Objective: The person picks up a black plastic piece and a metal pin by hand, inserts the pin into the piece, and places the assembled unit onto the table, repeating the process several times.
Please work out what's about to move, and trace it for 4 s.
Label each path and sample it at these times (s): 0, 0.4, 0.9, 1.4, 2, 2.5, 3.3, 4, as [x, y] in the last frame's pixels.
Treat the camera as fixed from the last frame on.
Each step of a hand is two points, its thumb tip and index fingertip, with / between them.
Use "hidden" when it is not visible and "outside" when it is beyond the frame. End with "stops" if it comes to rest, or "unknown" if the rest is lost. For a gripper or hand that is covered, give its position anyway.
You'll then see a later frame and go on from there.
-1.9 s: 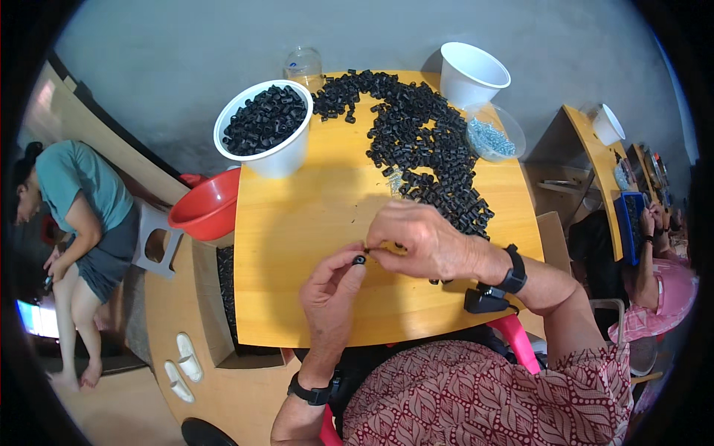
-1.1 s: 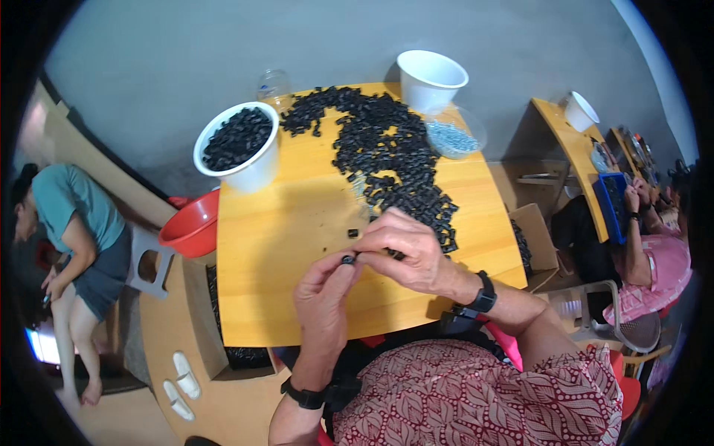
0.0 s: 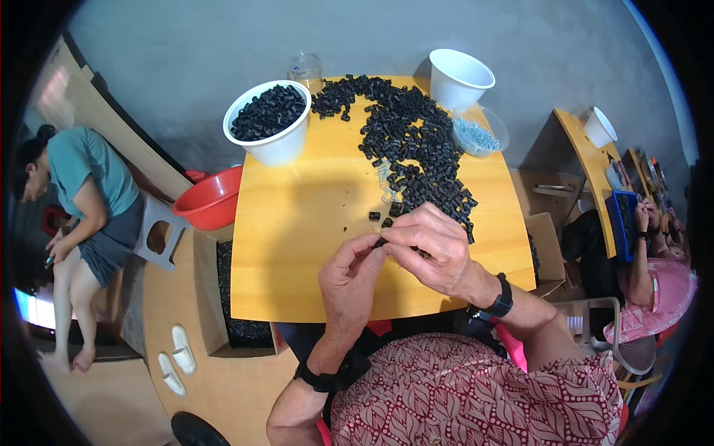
left hand: [380, 251]/[378, 235] [382, 251]/[380, 234] [381, 254]/[379, 241] [378, 243]/[380, 231] [390, 246]/[395, 236] [386, 244]/[391, 235] [388, 241]/[393, 234] [377, 243]/[369, 219]

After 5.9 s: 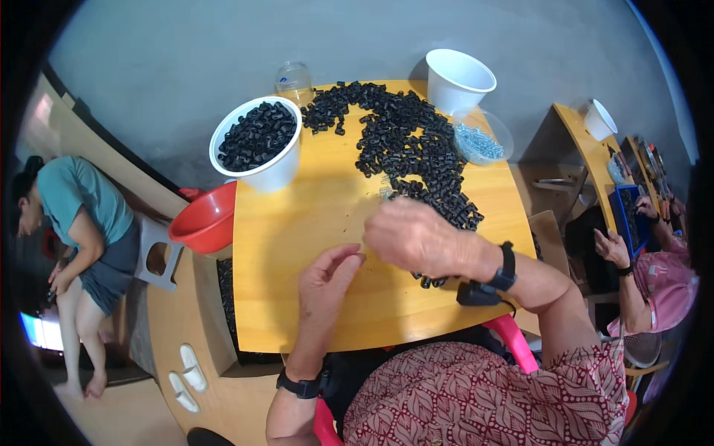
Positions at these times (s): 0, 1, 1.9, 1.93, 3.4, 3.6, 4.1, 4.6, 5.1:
black plastic piece: hidden [385, 284] [383, 288] [381, 287] [367, 273] [368, 273] [376, 270] [376, 274] [365, 272]
left hand: [353, 261]/[355, 249] [373, 280]/[380, 273] [379, 292]/[382, 285] [378, 292]/[381, 284] [369, 281]/[369, 272] [368, 280]/[368, 270] [376, 278]/[374, 266] [377, 281]/[372, 269] [360, 279]/[359, 268]
right hand: [384, 244]/[382, 236] [389, 287]/[385, 275] [394, 296]/[392, 283] [393, 295]/[391, 282] [390, 215]/[390, 210] [387, 218]/[382, 210] [385, 265]/[384, 259] [387, 279]/[384, 272] [382, 287]/[376, 281]

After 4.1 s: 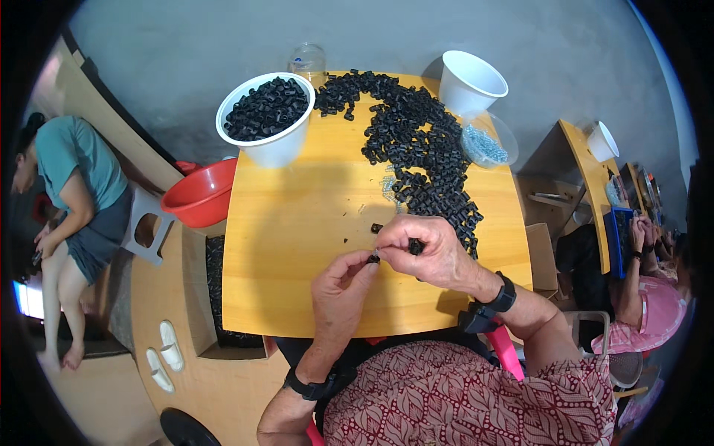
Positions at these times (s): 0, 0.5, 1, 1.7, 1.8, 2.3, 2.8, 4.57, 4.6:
black plastic piece: [373, 259] [372, 263] [362, 259] [340, 253] [331, 247] [310, 245] [326, 254] [335, 258] [335, 258]
left hand: [373, 267]/[371, 254] [373, 270]/[369, 258] [357, 265]/[356, 255] [338, 258]/[338, 246] [333, 255]/[332, 244] [309, 252]/[310, 242] [322, 260]/[322, 250] [333, 265]/[333, 255] [333, 264]/[333, 254]
right hand: [385, 253]/[384, 247] [385, 268]/[383, 260] [378, 276]/[374, 269] [356, 262]/[352, 252] [343, 249]/[338, 235] [323, 194]/[322, 167] [417, 210]/[416, 203] [377, 162]/[374, 160] [378, 162]/[375, 160]

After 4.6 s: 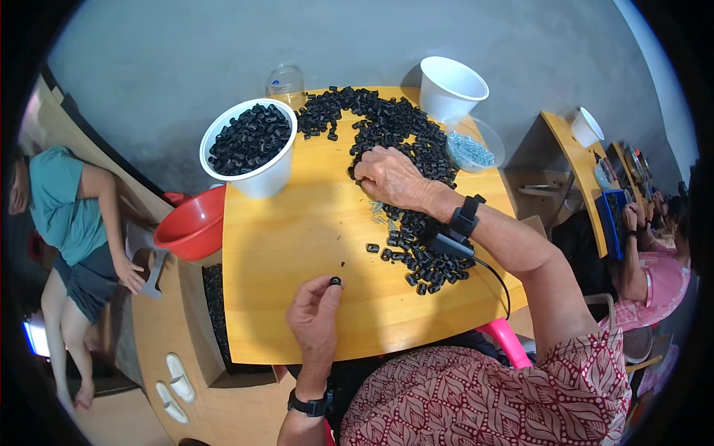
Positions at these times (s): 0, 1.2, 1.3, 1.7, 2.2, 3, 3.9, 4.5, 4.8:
black plastic piece: [335, 281] [357, 276] [361, 275] [376, 273] [384, 271] [395, 274] [391, 277] stops
small black plastic insert: hidden hidden [368, 270] [384, 268] [393, 260] [399, 273] hidden hidden hidden
left hand: [334, 288]/[332, 278] [355, 284]/[352, 270] [360, 284]/[355, 269] [374, 281]/[371, 267] [382, 278]/[379, 262] [394, 283]/[388, 267] [394, 286]/[390, 273] [392, 284]/[392, 268] [396, 285]/[398, 274]
right hand: [366, 180]/[363, 178] [376, 278]/[369, 270] [379, 279]/[374, 270] [393, 271]/[387, 264] [400, 262]/[396, 258] [407, 282]/[403, 270] [408, 287]/[402, 275] [403, 285]/[402, 267] [403, 288]/[408, 277]

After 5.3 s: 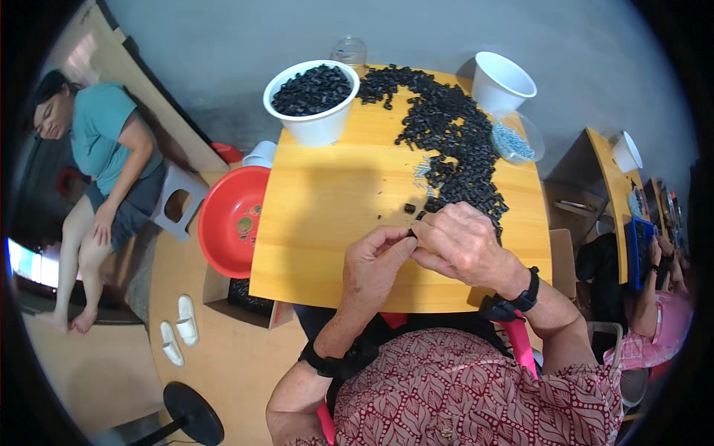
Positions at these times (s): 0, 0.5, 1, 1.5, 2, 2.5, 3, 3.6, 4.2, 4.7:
black plastic piece: [411, 234] [211, 241] hidden hidden hidden hidden hidden hidden hidden hidden
black plastic piece: hidden hidden hidden hidden hidden hidden [377, 189] [391, 230] [386, 234] [383, 238]
left hand: [409, 239]/[408, 231] [209, 248]/[205, 237] [220, 281]/[214, 277] [284, 242]/[276, 223] [341, 246]/[343, 231] [353, 237]/[357, 225] [364, 204]/[363, 190] [388, 232]/[387, 220] [396, 244]/[396, 232] [383, 244]/[385, 235]
right hand: [422, 250]/[424, 230] [448, 232]/[444, 217] [443, 221]/[441, 214] [425, 106]/[421, 103] [389, 111]/[392, 111] [397, 117]/[395, 115] [386, 196]/[386, 181] [407, 242]/[410, 233] [411, 251]/[413, 242] [438, 152]/[439, 152]

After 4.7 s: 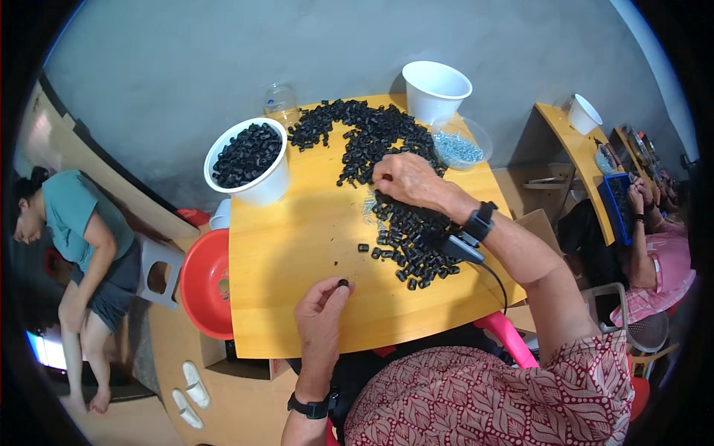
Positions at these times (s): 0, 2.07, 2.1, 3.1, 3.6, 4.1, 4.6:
black plastic piece: [343, 283] [304, 271] [305, 269] [335, 275] [334, 287] stops
left hand: [344, 289]/[343, 279] [304, 272]/[304, 266] [307, 272]/[307, 266] [335, 282]/[333, 270] [332, 292]/[332, 280] [340, 288]/[340, 278] [339, 291]/[338, 282]
right hand: [380, 183]/[381, 182] [355, 243]/[347, 234] [358, 238]/[352, 230] [350, 280]/[338, 272] [349, 296]/[346, 285] [357, 295]/[355, 285] [369, 224]/[365, 214]

